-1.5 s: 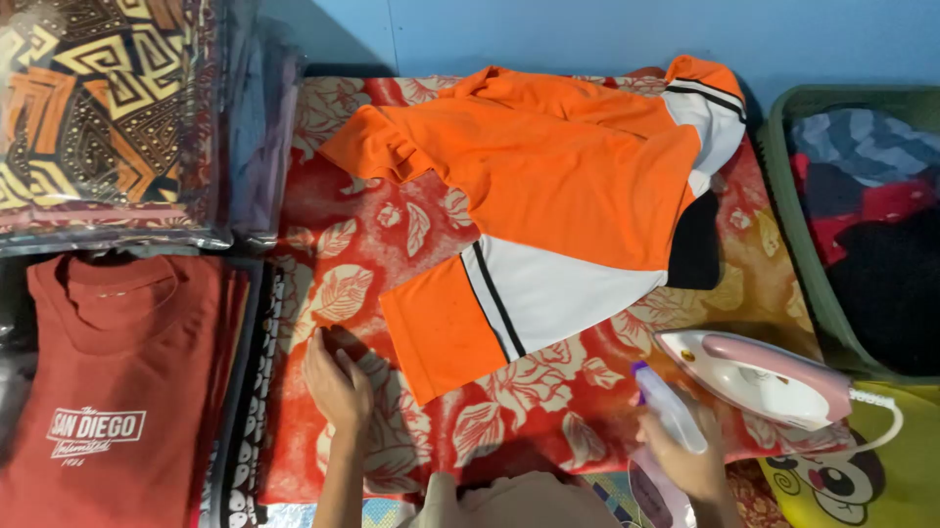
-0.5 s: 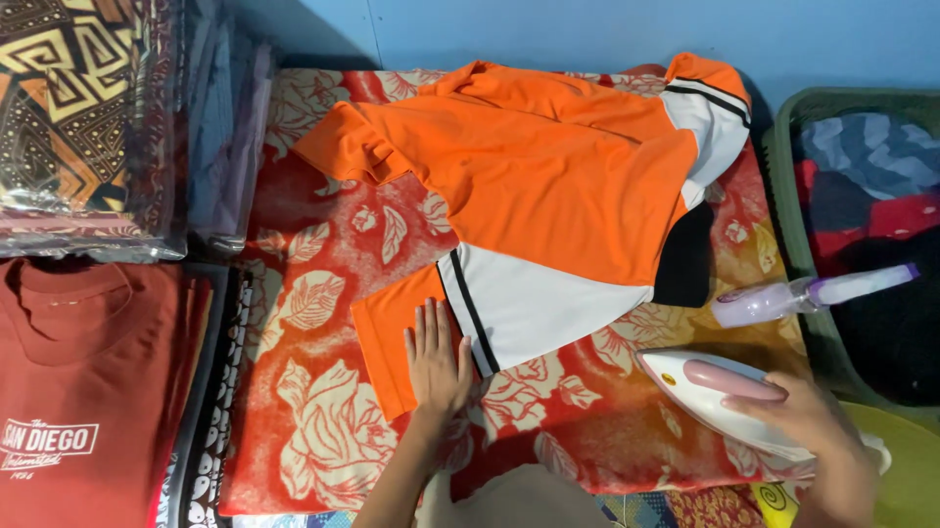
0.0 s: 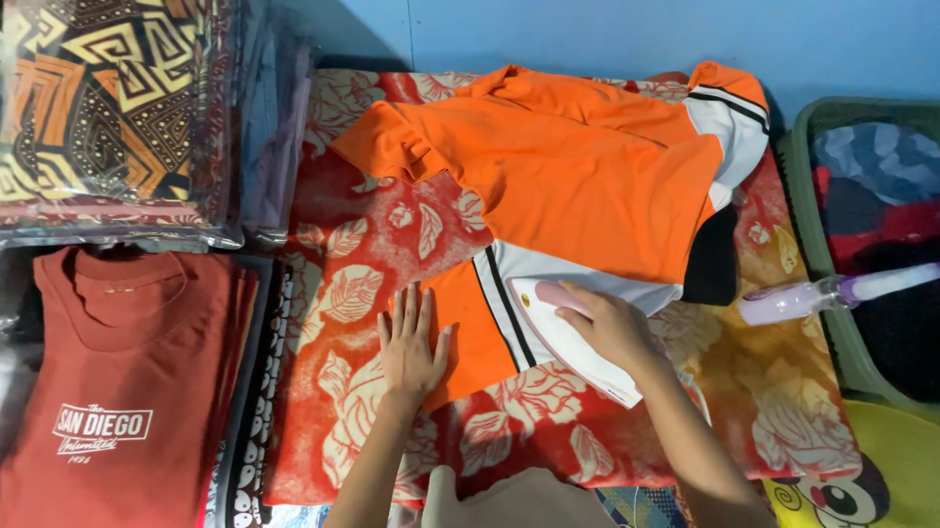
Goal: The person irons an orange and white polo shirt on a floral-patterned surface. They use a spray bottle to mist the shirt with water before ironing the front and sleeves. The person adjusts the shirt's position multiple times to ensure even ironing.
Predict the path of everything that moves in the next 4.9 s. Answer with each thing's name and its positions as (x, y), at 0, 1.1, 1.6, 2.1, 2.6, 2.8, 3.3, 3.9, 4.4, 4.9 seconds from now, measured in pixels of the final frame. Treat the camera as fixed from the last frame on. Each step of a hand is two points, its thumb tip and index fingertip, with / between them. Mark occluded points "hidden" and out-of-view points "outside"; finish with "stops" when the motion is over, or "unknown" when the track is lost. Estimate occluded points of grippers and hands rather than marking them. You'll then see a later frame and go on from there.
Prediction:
pink and white iron: (585, 334) (564, 307) (654, 354) (674, 361) (643, 345) (612, 342) (543, 298) (543, 298) (548, 304) (642, 323)
right hand: (564, 314)/(560, 288) (539, 286)/(536, 258) (645, 321)/(655, 303) (670, 326)/(682, 310) (631, 322)/(636, 297) (593, 325)/(587, 301) (523, 263)/(528, 243) (525, 261)/(548, 250) (531, 263)/(556, 258) (630, 283)/(653, 288)

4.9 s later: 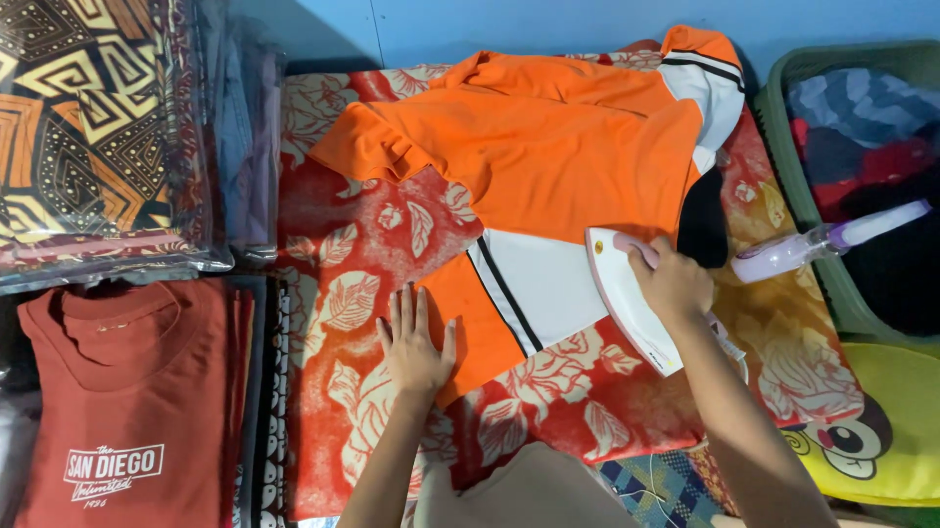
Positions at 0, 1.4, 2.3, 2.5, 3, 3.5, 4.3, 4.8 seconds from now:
pink and white iron: (646, 293) (530, 310) (465, 368) (450, 356) (448, 366) (461, 357) (470, 358) (461, 357)
left hand: (454, 324)/(422, 290) (451, 323)/(420, 290) (388, 352)/(372, 316) (386, 352)/(372, 316) (370, 356)/(355, 319) (405, 350)/(393, 311) stops
right hand: (630, 256)/(654, 258) (501, 286)/(500, 258) (444, 345)/(442, 306) (425, 326)/(421, 290) (422, 347)/(411, 307) (443, 322)/(456, 292) (448, 324)/(455, 282) (428, 326)/(437, 281)

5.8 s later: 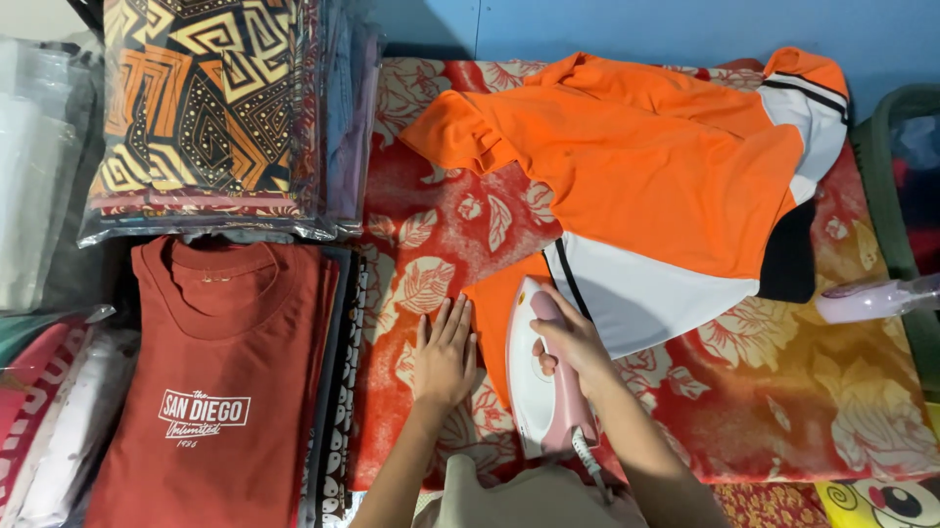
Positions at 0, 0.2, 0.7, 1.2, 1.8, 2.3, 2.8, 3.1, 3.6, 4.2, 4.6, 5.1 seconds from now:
pink and white iron: (548, 364) (539, 322) (536, 322) (529, 337) (549, 354) (542, 342) (535, 340) (530, 345) (520, 392) (600, 319) (597, 329) (670, 363)
left hand: (475, 337)/(471, 302) (475, 336)/(471, 301) (475, 335)/(471, 300) (475, 337)/(471, 301) (476, 334)/(471, 298) (477, 337)/(471, 302) (476, 338)/(470, 302) (459, 335)/(447, 297) (420, 340)/(401, 305) (528, 351)/(499, 298) stops
right hand: (533, 324)/(546, 287) (524, 274)/(542, 243) (523, 273)/(541, 242) (503, 306)/(501, 261) (537, 314)/(552, 278) (523, 299)/(534, 259) (510, 303)/(516, 260) (502, 307)/(502, 265) (484, 372)/(466, 326) (574, 265)/(573, 246) (563, 290)/(559, 269) (641, 326)/(637, 300)

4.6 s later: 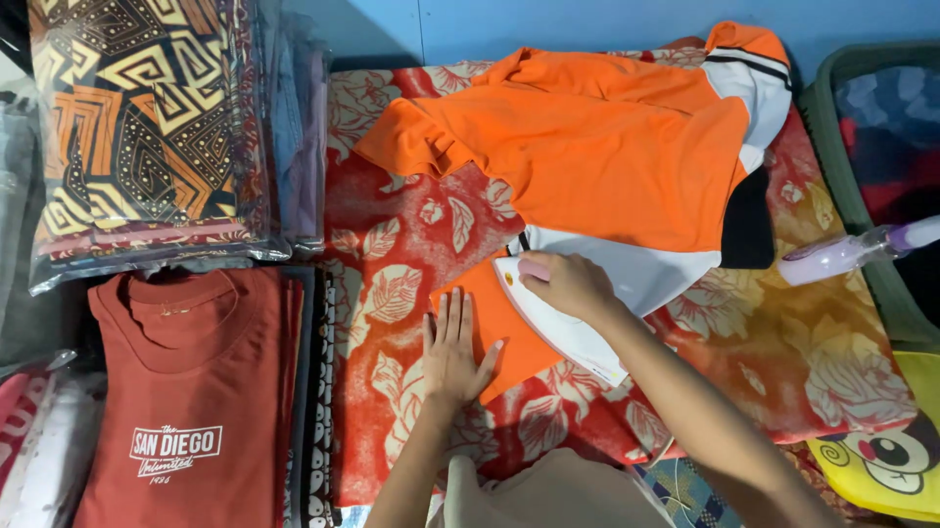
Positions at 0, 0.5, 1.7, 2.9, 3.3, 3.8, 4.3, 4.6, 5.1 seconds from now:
orange and white polo shirt: (596, 176) (596, 176) (596, 176) (596, 176) (596, 176) (596, 176) (596, 176) (594, 175) (719, 111)
pink and white iron: (566, 314) (643, 343) (758, 324) (772, 346) (748, 338) (732, 347) (810, 365) (781, 302) (781, 302)
left hand: (502, 345)/(469, 296) (503, 346)/(468, 297) (526, 386)/(493, 325) (528, 394)/(502, 336) (529, 393)/(503, 335) (525, 393)/(501, 337) (509, 391)/(506, 370) (501, 379)/(503, 365) (663, 271)/(668, 256)
right hand: (527, 280)/(523, 260) (608, 306)/(603, 281) (688, 288)/(692, 270) (678, 324)/(667, 301) (644, 321)/(629, 303) (633, 335)/(620, 309) (706, 357)/(689, 327) (715, 245)/(733, 257) (871, 65)/(885, 58)

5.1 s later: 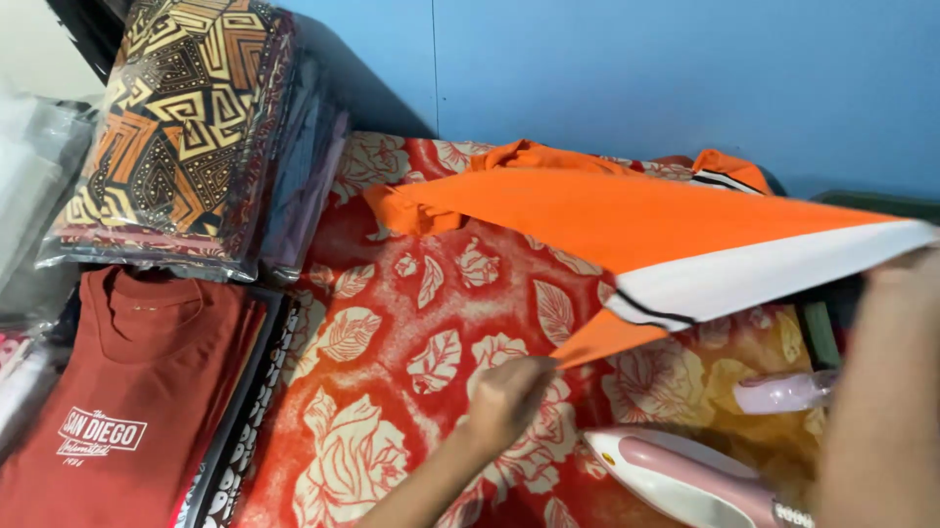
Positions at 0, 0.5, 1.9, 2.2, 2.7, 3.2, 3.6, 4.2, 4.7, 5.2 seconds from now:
orange and white polo shirt: (661, 238) (749, 288) (538, 278) stops
pink and white iron: (687, 478) (687, 478) (687, 478) (687, 478) (687, 478) (687, 478) (687, 478) (687, 478) (687, 478) (651, 467)
purple spray bottle: (793, 392) (793, 392) (793, 392) (793, 392) (772, 340) (513, 415) outside (543, 441) (757, 359) (778, 411)
left hand: (546, 380)/(549, 367) (625, 428)/(619, 420) (431, 421)/(412, 409) (428, 281)/(424, 290) (458, 301)/(446, 264) (387, 378)/(369, 343) (377, 393)/(363, 357) (382, 392)/(368, 358) (420, 398)/(366, 358) (419, 399)/(366, 357)
right hand: (803, 224)/(817, 220) (808, 67)/(851, 40) (560, 429)/(594, 416) (809, 382)/(888, 429) (813, 323)/(825, 307) (497, 372)/(499, 363) outside/(525, 526) (531, 405)/(525, 384) (786, 330)/(823, 337) (659, 448)/(694, 454)

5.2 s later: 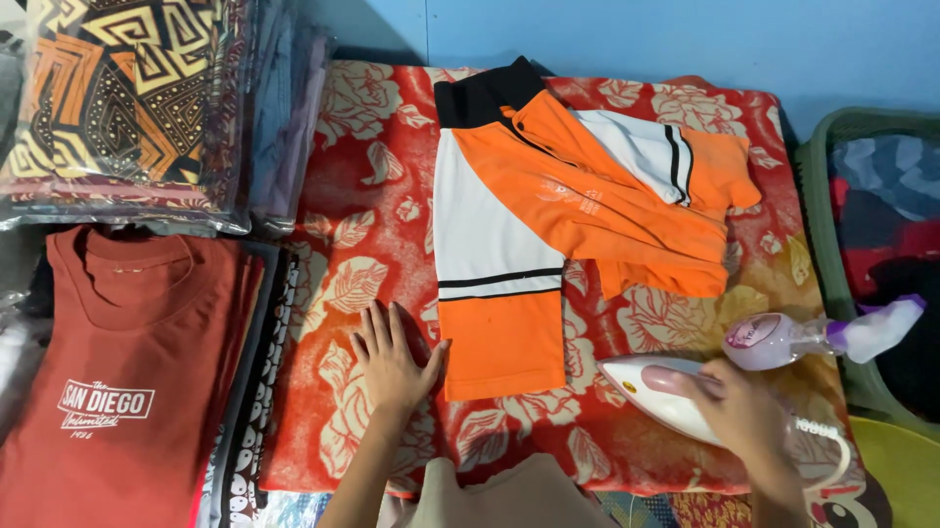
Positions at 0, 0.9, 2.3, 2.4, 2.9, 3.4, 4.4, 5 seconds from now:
pink and white iron: (690, 396) (518, 326) (512, 352) (515, 360) (538, 343) (525, 332) (533, 331) (509, 325)
left hand: (445, 344)/(386, 304) (359, 328)/(343, 298) (353, 330)/(339, 297) (353, 329)/(339, 297) (407, 343)/(355, 302) (468, 381)/(403, 311) stops
right hand: (688, 378)/(720, 381) (476, 316)/(515, 310) (471, 362)/(510, 350) (478, 364)/(516, 353) (501, 333)/(531, 328) (490, 325)/(522, 317) (499, 326)/(535, 318) (466, 320)/(501, 313)

